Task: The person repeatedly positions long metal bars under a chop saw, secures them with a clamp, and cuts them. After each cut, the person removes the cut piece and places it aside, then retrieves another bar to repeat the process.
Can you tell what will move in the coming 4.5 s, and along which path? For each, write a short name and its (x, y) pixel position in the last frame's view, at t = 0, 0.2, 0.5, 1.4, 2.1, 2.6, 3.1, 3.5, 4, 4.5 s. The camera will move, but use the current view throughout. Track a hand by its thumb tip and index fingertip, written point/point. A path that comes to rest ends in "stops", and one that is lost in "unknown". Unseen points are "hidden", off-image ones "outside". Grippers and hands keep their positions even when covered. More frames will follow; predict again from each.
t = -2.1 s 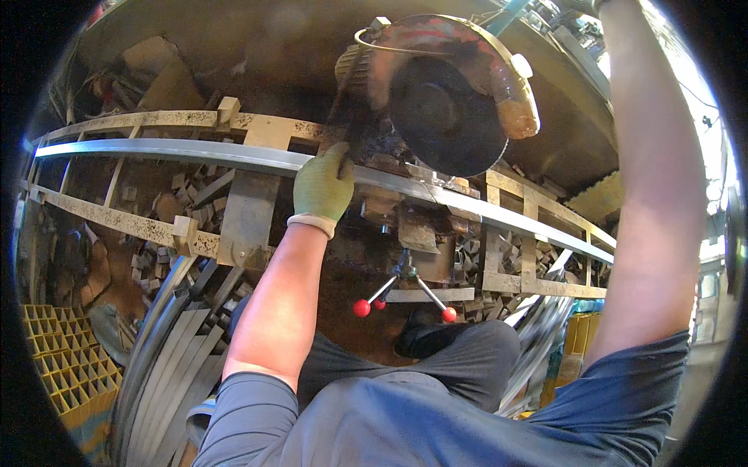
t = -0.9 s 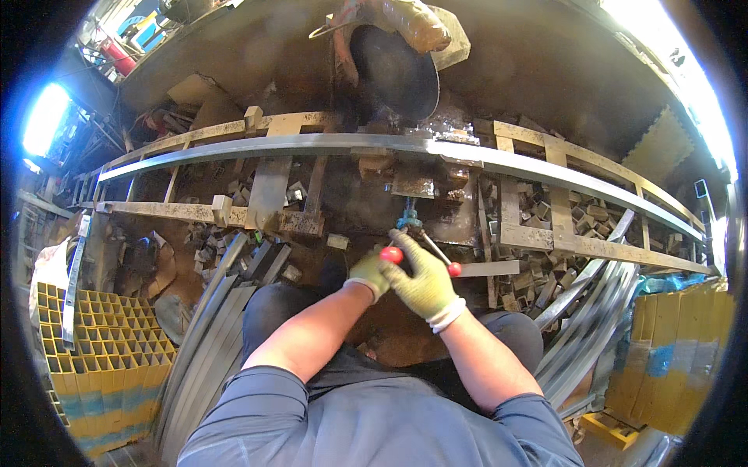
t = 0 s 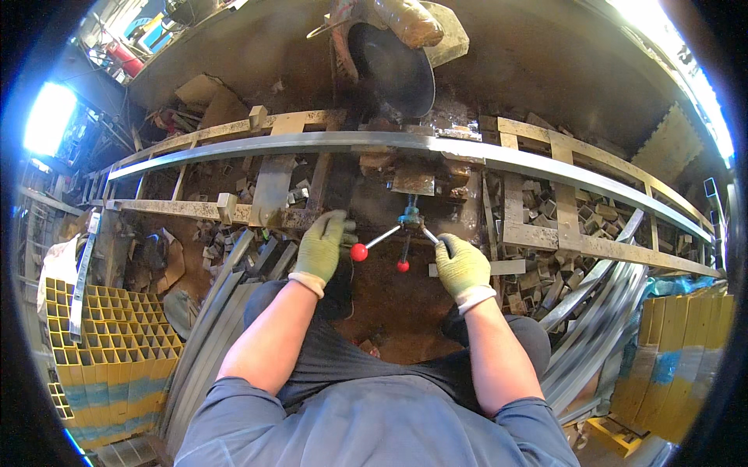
square metal bar: (257, 145) (257, 145) (257, 145) (255, 145) (225, 155) (241, 166) (220, 182) (199, 202) (187, 290) (201, 388)
clamp handle with red knobs: (409, 230) (410, 229) (409, 233) (396, 243) stops
left hand: (350, 226)/(352, 226) (395, 244)/(374, 244) (388, 258)/(381, 253) (308, 139)/(309, 145) (256, 150)/(272, 155) (213, 157)/(227, 154) (155, 194)/(175, 164) (146, 241)/(160, 188) (203, 354)/(172, 283) (231, 371)/(204, 337)
right hand: (437, 244)/(440, 239) (442, 242)/(444, 237) (392, 263)/(400, 238) (422, 248)/(420, 232) (360, 170)/(359, 144) (360, 176)/(350, 144) (359, 191)/(355, 149) (372, 203)/(374, 158) (387, 216)/(383, 175) (370, 195)/(346, 167)

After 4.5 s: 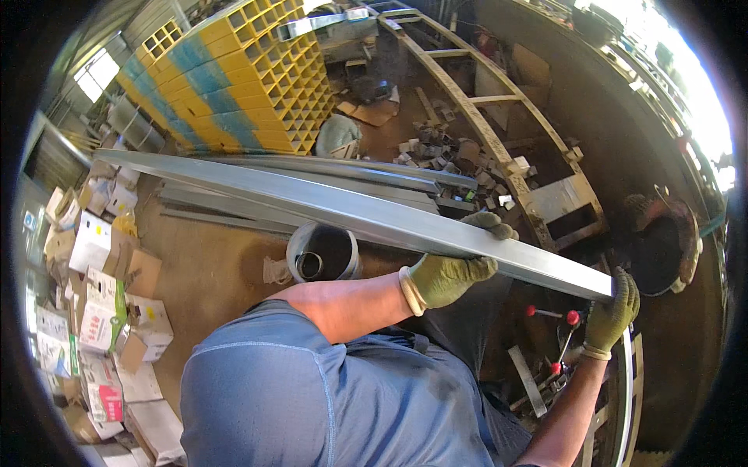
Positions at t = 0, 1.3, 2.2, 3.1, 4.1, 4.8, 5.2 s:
square metal bar: (374, 216) (332, 178) (329, 181) hidden hidden hidden hidden
square metal bar: (625, 397) (625, 397) (625, 397) (625, 397) (630, 400) (626, 437) outside
left hand: (492, 265)/(497, 224) (393, 192)/(405, 195) (386, 187)/(389, 190) (562, 252)/(573, 243) (619, 325)/(636, 318) (612, 355)/(635, 350) (559, 455)/(583, 446)
right hand: (607, 291)/(619, 269) (467, 228)/(463, 203) (531, 294)/(535, 282) (616, 377)/(615, 371) (634, 390)/(628, 385) (620, 432)/(620, 421) outside

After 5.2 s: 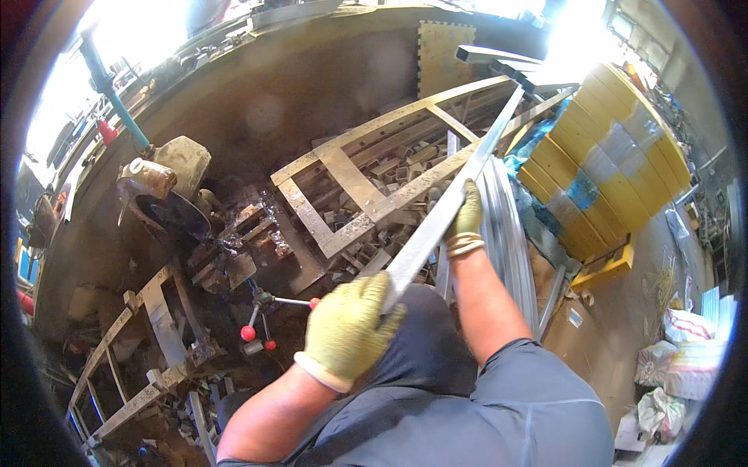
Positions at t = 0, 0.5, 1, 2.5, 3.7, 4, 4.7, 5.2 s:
square metal bar: (462, 187) (554, 257) (531, 269) (510, 304) (513, 283) hidden hidden hidden
long square metal bar: (497, 55) (497, 55) (497, 55) (497, 55) (497, 55) (497, 55) (501, 57) (473, 95)
left hand: (402, 313)/(386, 278) (421, 357)/(418, 327) (328, 351)/(321, 332) (289, 362)/(284, 348) (276, 365)/(270, 351) (284, 358)/(280, 344) (268, 323)/(265, 308) (284, 292)/(283, 269)
right hand: (474, 180)/(451, 181) (558, 257)/(555, 261) (510, 365)/(524, 358) (495, 394)/(507, 385) (505, 325)/(519, 314) (495, 211)/(493, 211) (478, 48)/(468, 58) (418, 120)/(411, 123)

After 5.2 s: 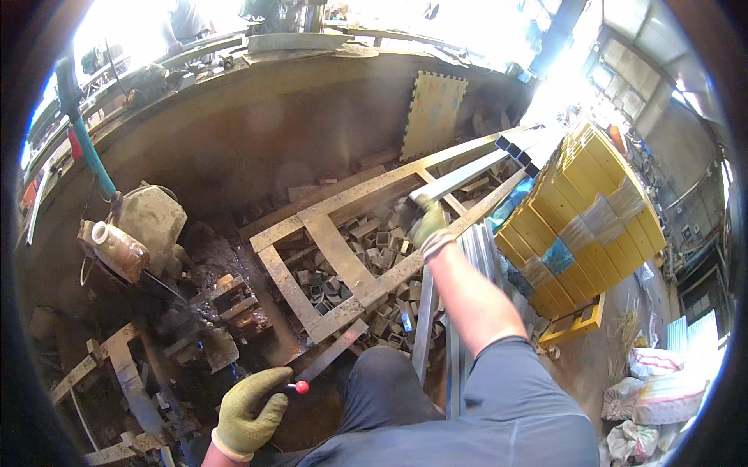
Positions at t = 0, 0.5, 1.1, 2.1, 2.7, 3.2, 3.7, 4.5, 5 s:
long square metal bar: (473, 169) (433, 243) (424, 231) (366, 245) (345, 232) (332, 242) (325, 244) stops
left hand: (286, 399)/(281, 373) (317, 367)/(301, 320) (282, 355)/(275, 321) (278, 326)/(272, 297) (282, 299)/(270, 270) (263, 307)/(251, 282) (251, 307)/(246, 285) stops
right hand: (416, 193)/(408, 196) (312, 335)/(295, 338) (360, 294)/(356, 252) (339, 281)/(340, 247) (327, 255)/(326, 233) (311, 269)/(308, 245) (299, 276)/(298, 250) (309, 269)/(304, 247) (277, 279)/(272, 264)

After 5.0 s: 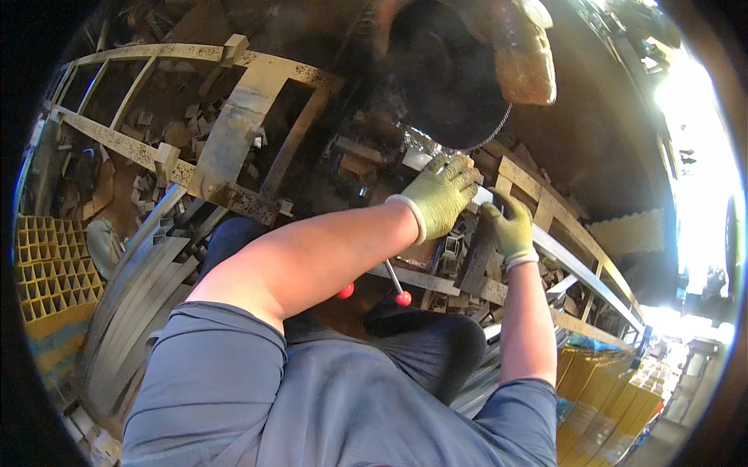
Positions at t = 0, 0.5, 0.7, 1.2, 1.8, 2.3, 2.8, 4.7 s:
clamp handle with red knobs: (383, 266) (373, 246) (368, 235) (358, 237) (358, 233) (375, 246) (376, 242) (368, 251)
left hand: (454, 203)/(474, 183) (382, 284)/(396, 262) (426, 305)/(435, 292) (384, 323)/(385, 315) (409, 298)/(403, 296) (371, 267)/(381, 244) (380, 257)/(383, 266) (302, 73)/(316, 71)
right hand: (484, 205)/(491, 189) (479, 202)/(485, 188) (479, 201)/(486, 187) (475, 199)/(485, 187) (473, 200)/(485, 187) (436, 243)/(450, 223) (382, 270)/(388, 269) unknown

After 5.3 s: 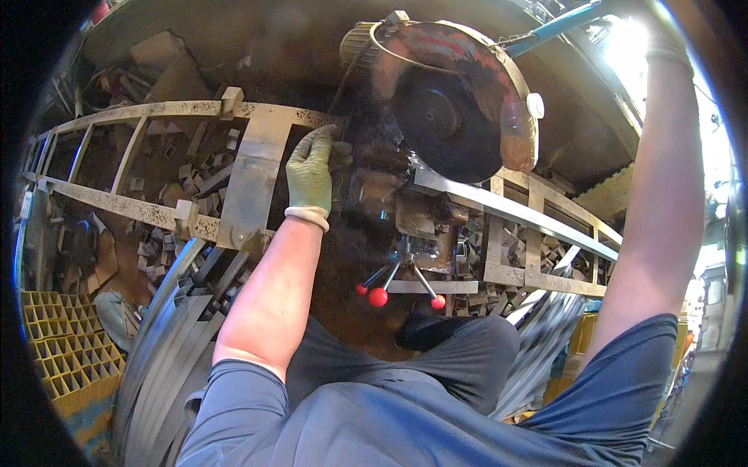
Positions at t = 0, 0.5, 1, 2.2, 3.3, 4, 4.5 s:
clamp handle with red knobs: (401, 265) (401, 265) (401, 265) (401, 265) (418, 276) (415, 277) (413, 277)
left hand: (325, 130)/(332, 128) (318, 138)/(327, 135) (328, 139)/(335, 135) (330, 142)/(336, 137) (434, 291)/(436, 278) stops

